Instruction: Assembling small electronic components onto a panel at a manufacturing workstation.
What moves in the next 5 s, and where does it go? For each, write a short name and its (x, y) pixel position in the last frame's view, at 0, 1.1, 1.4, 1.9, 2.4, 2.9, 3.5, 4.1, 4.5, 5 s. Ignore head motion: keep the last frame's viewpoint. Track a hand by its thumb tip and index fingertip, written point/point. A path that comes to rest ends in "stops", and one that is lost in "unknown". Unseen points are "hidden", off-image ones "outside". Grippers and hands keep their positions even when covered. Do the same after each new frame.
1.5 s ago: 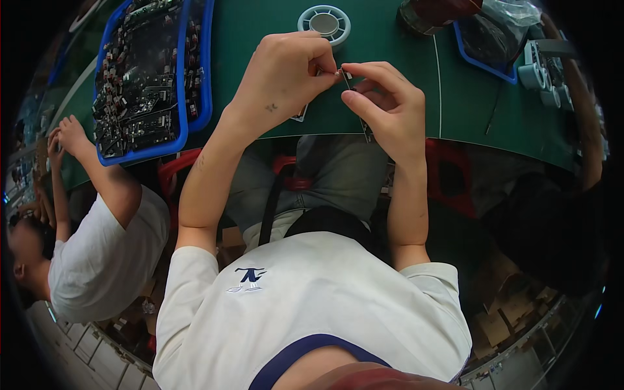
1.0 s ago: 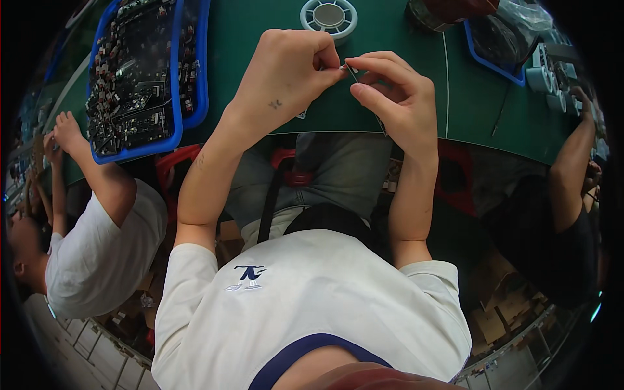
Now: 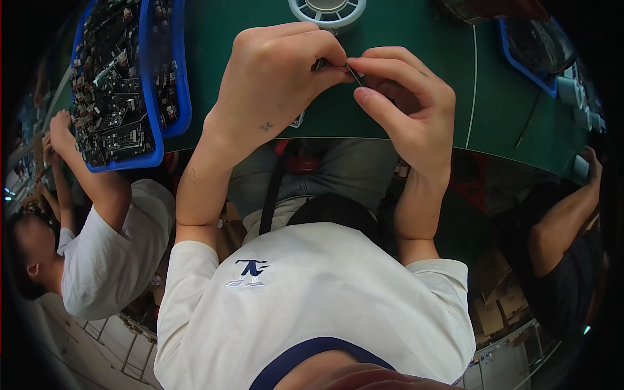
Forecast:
light blue handheld fan body: (327, 15) (327, 15) (319, 36) (329, 51) (328, 53) (326, 59) (323, 57) (312, 61) (324, 60) (314, 63)
black circuit board: (359, 80) (351, 85) (365, 89) (373, 93) (353, 67) (372, 67) (364, 71) (375, 55) (374, 62) (370, 65)
left hand: (338, 68)/(335, 57) (332, 78)/(332, 59) (332, 59)/(323, 39) (322, 64)/(328, 45) (318, 54)/(323, 40) (324, 73)/(331, 42) (321, 80)/(327, 38) (325, 87)/(333, 46) (331, 83)/(335, 43) (321, 74)/(324, 38)
right hand: (357, 92)/(352, 65) (359, 96)/(346, 71) (360, 87)/(351, 61) (359, 65)/(346, 42) (348, 70)/(354, 49) (359, 67)/(363, 46) (355, 69)/(365, 44) (350, 48)/(360, 28) (358, 55)/(363, 41) (353, 62)/(363, 41)

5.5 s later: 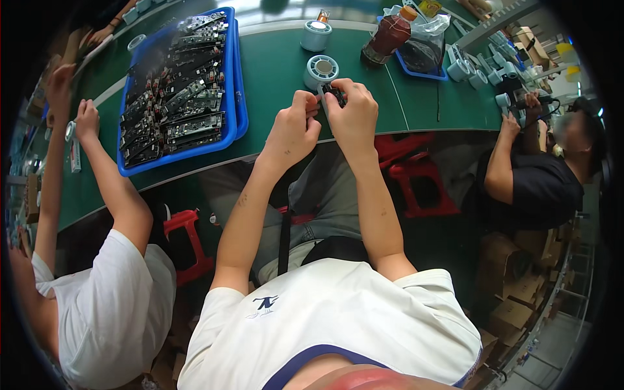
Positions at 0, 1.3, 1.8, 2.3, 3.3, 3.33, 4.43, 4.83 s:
light blue handheld fan body: (323, 84) (315, 56) outside outside stops
light blue handheld fan body: (317, 32) (317, 32) (317, 32) (317, 32) (317, 32) (317, 32) (356, 60) (358, 56)
light blue handheld fan body: hidden (271, 15) (271, 15) (271, 15) (271, 15) (271, 15) (289, 58) (305, 78)
black circuit board: (334, 95) (330, 71) hidden hidden outside outside outside hidden
left hand: (312, 116)/(311, 101) (318, 124)/(322, 116) (315, 127)/(314, 119) (328, 126)/(325, 120) (322, 119)/(321, 114) (322, 120)/(321, 114) (272, 78)/(262, 65) (307, 94)/(289, 98)
right hand: (328, 94)/(332, 87) (323, 72)/(332, 69) outside outside (329, 9)/(319, 6) (332, 15)/(323, 11) (350, 92)/(362, 75) (347, 92)/(356, 77)

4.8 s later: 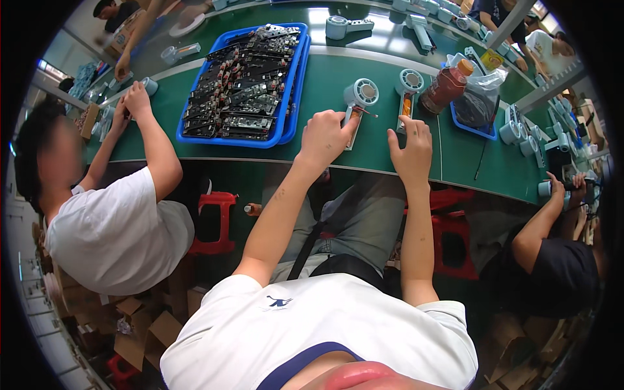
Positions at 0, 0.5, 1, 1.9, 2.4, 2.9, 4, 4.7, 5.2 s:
black circuit board: hidden hidden (244, 90) (318, 104) (323, 110) (315, 102) (323, 117) stops
left hand: (356, 123)/(340, 122) (275, 98)/(271, 87) (246, 92)/(242, 82) (325, 106)/(329, 92) (325, 112)/(330, 100) (324, 112)/(312, 99) (331, 115)/(335, 91) stops
right hand: (394, 130)/(404, 117) (403, 137)/(412, 121) (405, 135)/(414, 123) (342, 98)/(342, 92) (337, 105)/(338, 104) (343, 100)/(346, 98) stops

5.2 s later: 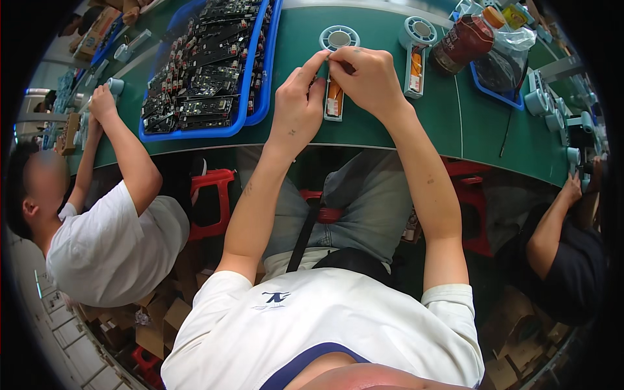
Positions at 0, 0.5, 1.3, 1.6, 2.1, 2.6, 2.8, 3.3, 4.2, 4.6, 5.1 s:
light blue handheld fan body: outside outside outside outside outside (311, 9) (324, 14) stops
black circuit board: (314, 80) (305, 80) (341, 94) (355, 100) (355, 100) (355, 100) (359, 93) (364, 86) (361, 102) (360, 105) (381, 101)
left hand: (319, 79)/(325, 52) (314, 82)/(310, 61) (343, 82)/(341, 75) (336, 68)/(332, 56) (340, 73)/(345, 64) (336, 71)/(336, 64) (341, 72)/(342, 64) (344, 82)/(343, 78) (353, 99)/(345, 91) (353, 108)/(349, 81) (335, 101)/(332, 82)
right hand: (332, 64)/(331, 57) (352, 68)/(352, 59) (341, 69)/(333, 63) (342, 57)/(334, 49) outside (348, 26)/(364, 11) (346, 90)/(365, 72) (362, 97)/(361, 73) (356, 110)/(360, 92) (355, 117)/(355, 95) (373, 97)/(383, 73)

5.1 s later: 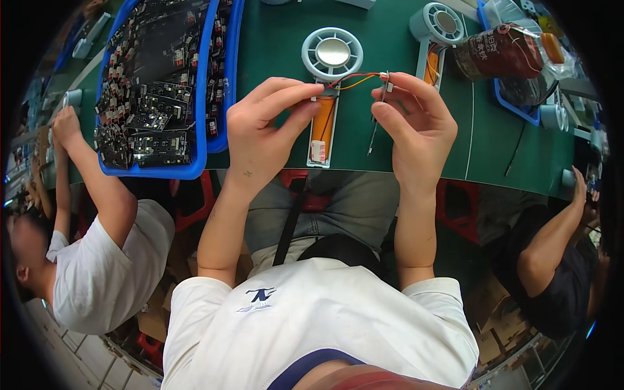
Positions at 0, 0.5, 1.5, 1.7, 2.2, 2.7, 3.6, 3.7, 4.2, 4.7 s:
light blue handheld fan body: (328, 90) (328, 90) (328, 90) (328, 90) (328, 90) (327, 85) (324, 94) (324, 93) (323, 101) (296, 128)
black circuit board: (379, 111) (377, 141) (371, 144) (369, 142) (361, 128) (377, 136) (349, 137) (345, 130) (362, 126) (328, 126)
left hand: (320, 109)/(316, 85) (351, 110)/(354, 97) (342, 124)/(342, 106) (342, 126)/(340, 106) (342, 126)/(332, 110) (327, 98)/(326, 83) (311, 81)/(315, 73) (311, 87)/(317, 77) (315, 95)/(321, 78) (319, 112)/(325, 92)
right hand: (369, 109)/(385, 76) (365, 131)/(378, 100) (363, 136)/(356, 109) (359, 132)/(352, 107) (368, 133)/(352, 111) (358, 109)/(349, 89) (335, 112)/(336, 91) (339, 113)/(336, 94) (346, 104)/(344, 83) (331, 91)/(337, 77)

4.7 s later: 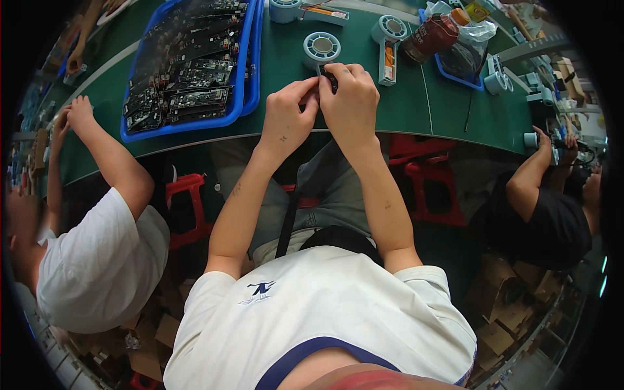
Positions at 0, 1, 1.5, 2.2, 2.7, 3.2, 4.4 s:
light blue handheld fan body: (320, 66) outside outside outside outside hidden hidden
light blue handheld fan body: hidden outside outside (312, 64) (298, 59) (313, 42) (315, 87)
light blue handheld fan body: hidden outside outside outside outside outside (335, 34)
black circuit board: (331, 82) outside outside outside outside hidden hidden
left hand: (316, 93)/(319, 80) (320, 107)/(323, 101) (318, 108)/(321, 103) (321, 95)/(289, 61) (320, 100)/(297, 61) (351, 68)/(303, 36) (213, 50)/(217, 37)
right hand: (324, 78)/(327, 69) outside outside (283, 44)/(327, 41) outside outside (357, 107)/(363, 92)

